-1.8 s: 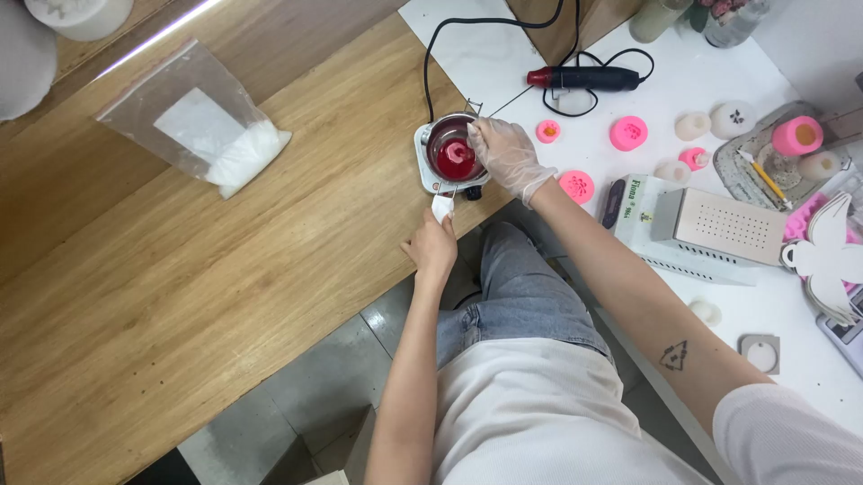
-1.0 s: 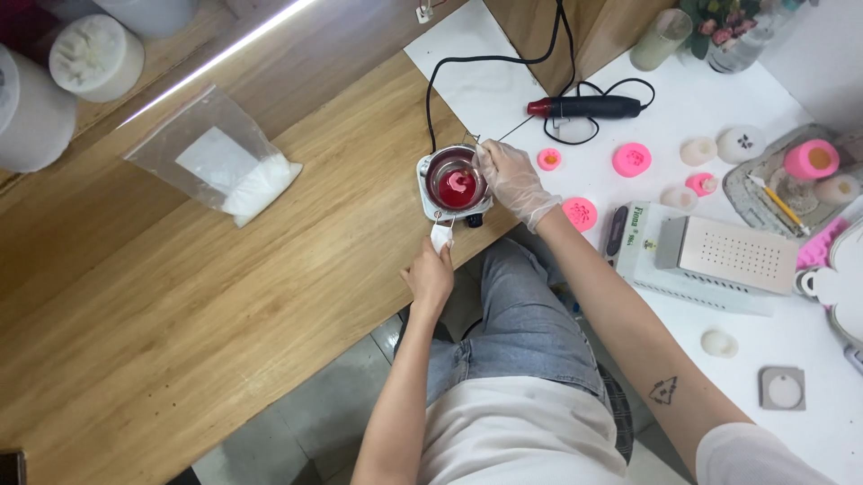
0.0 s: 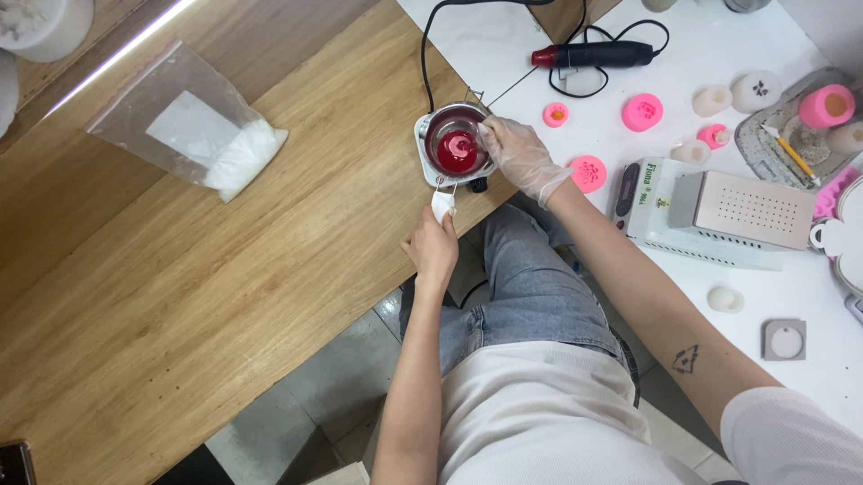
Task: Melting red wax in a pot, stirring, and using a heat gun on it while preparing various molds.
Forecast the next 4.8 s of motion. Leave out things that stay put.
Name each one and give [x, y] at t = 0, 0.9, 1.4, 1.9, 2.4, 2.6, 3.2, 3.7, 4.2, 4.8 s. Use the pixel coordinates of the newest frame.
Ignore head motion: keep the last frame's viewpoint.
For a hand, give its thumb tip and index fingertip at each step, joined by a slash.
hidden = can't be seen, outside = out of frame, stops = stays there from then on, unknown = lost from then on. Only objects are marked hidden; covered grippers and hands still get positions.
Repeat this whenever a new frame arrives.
folded white tissue: [442, 205] [444, 212] [424, 237] [513, 325] [463, 292] [445, 280] [394, 247] [425, 229] [425, 223] [434, 213]
left hand: [448, 213]/[434, 213] [444, 214]/[436, 213] [419, 249]/[419, 254] [499, 332]/[495, 323] unknown

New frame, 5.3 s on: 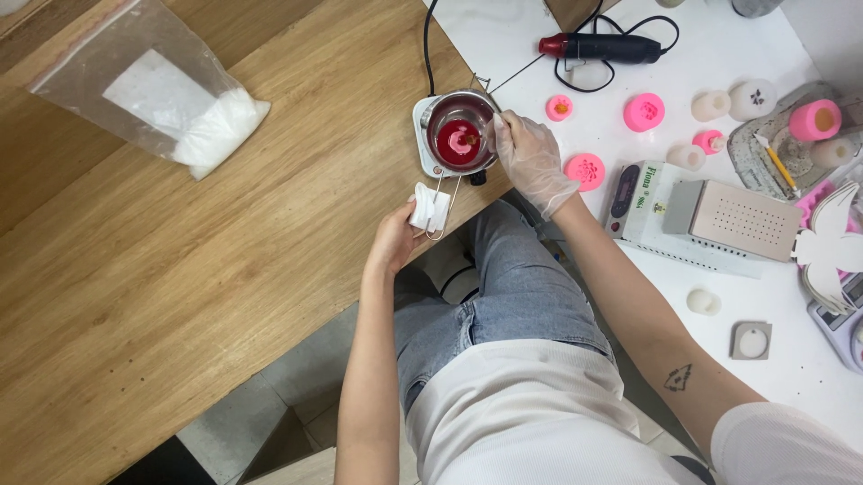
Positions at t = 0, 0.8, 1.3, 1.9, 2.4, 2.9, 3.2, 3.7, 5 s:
folded white tissue: [430, 207] [451, 205] stops
gold stirring spoon: [483, 131] [482, 133] [476, 131] [473, 137] [480, 133] [479, 134] [479, 138] [471, 138] [459, 137]
left hand: [412, 199]/[429, 202] [453, 205]/[464, 215] stops
right hand: [496, 119]/[495, 135] [491, 120]/[492, 138] [481, 118]/[482, 125] [478, 119]/[480, 127] [484, 117]/[486, 123] [482, 121]/[486, 128] [481, 123]/[486, 130] [471, 124]/[477, 134] [458, 123]/[465, 130]

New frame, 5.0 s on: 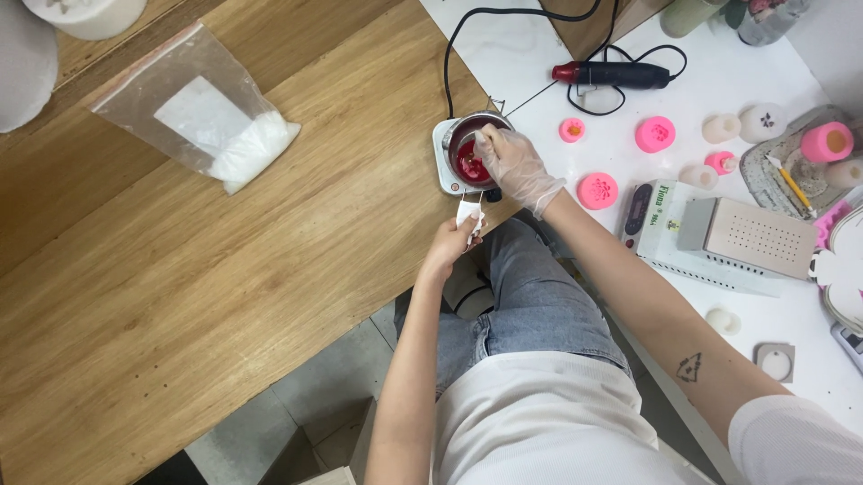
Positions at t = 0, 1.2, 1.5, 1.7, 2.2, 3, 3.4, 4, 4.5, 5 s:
right hand: [477, 136]/[483, 144] [478, 121]/[484, 129] [476, 119]/[482, 126] [478, 116]/[484, 127] [486, 109]/[488, 120] [489, 118]/[489, 136] [482, 122]/[484, 131] [484, 125]/[484, 136] [479, 126]/[481, 137] [485, 123]/[485, 137]

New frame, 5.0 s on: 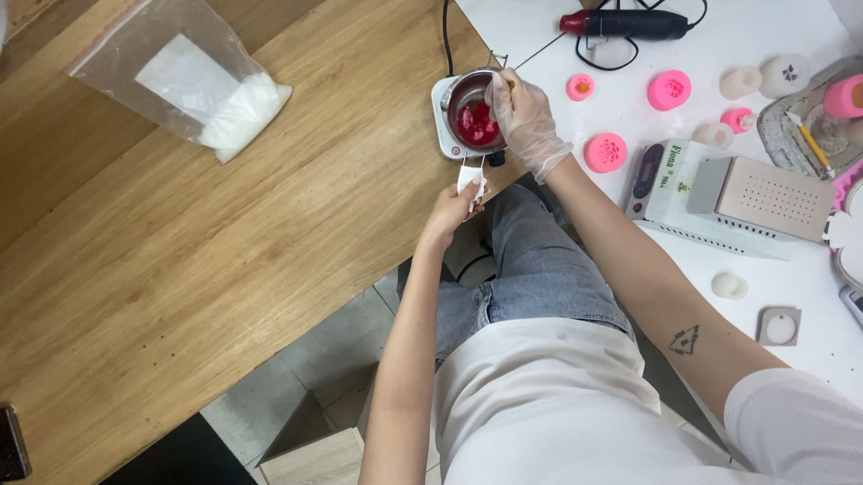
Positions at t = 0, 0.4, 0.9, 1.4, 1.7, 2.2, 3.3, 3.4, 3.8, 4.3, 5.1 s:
right hand: [490, 82]/[490, 97] [487, 88]/[490, 100] [491, 85]/[492, 97] [493, 76]/[492, 93] [494, 75]/[495, 91] [493, 89]/[497, 104] [497, 96]/[498, 103] [502, 96]/[500, 102] [500, 100]/[501, 107] [514, 93]/[510, 106] [503, 92]/[501, 101]

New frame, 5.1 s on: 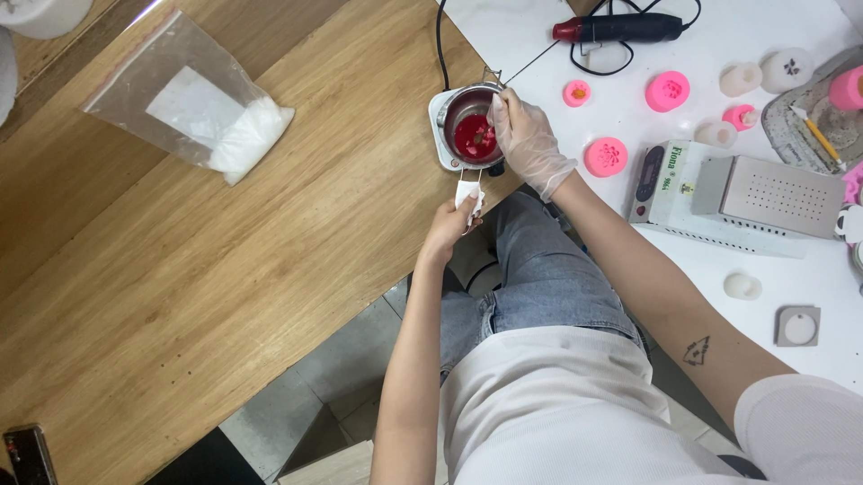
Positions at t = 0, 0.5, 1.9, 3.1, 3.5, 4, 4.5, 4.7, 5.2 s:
right hand: [494, 101]/[494, 109] [486, 101]/[487, 109] [486, 97]/[487, 108] [489, 89]/[489, 101] [499, 90]/[496, 104] [510, 100]/[509, 118] [502, 99]/[502, 117] [510, 93]/[508, 109] [505, 103]/[504, 120]

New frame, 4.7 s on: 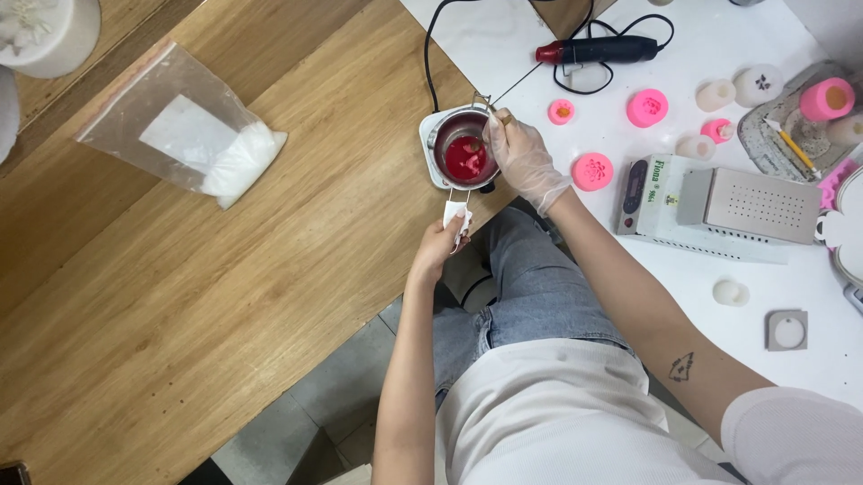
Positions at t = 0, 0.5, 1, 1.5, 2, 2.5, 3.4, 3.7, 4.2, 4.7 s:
left hand: [459, 214]/[467, 223] [460, 213]/[468, 224] [464, 214]/[462, 218] [459, 215]/[448, 228] [460, 224]/[446, 230] [455, 222]/[435, 220] stops
right hand: [490, 119]/[489, 134] [486, 128]/[486, 144] [507, 137]/[499, 142] [516, 126]/[503, 144] [507, 129]/[494, 151] [499, 131]/[489, 149] [501, 126]/[492, 151] [506, 120]/[495, 147] [534, 128]/[541, 123] [765, 123]/[776, 117]

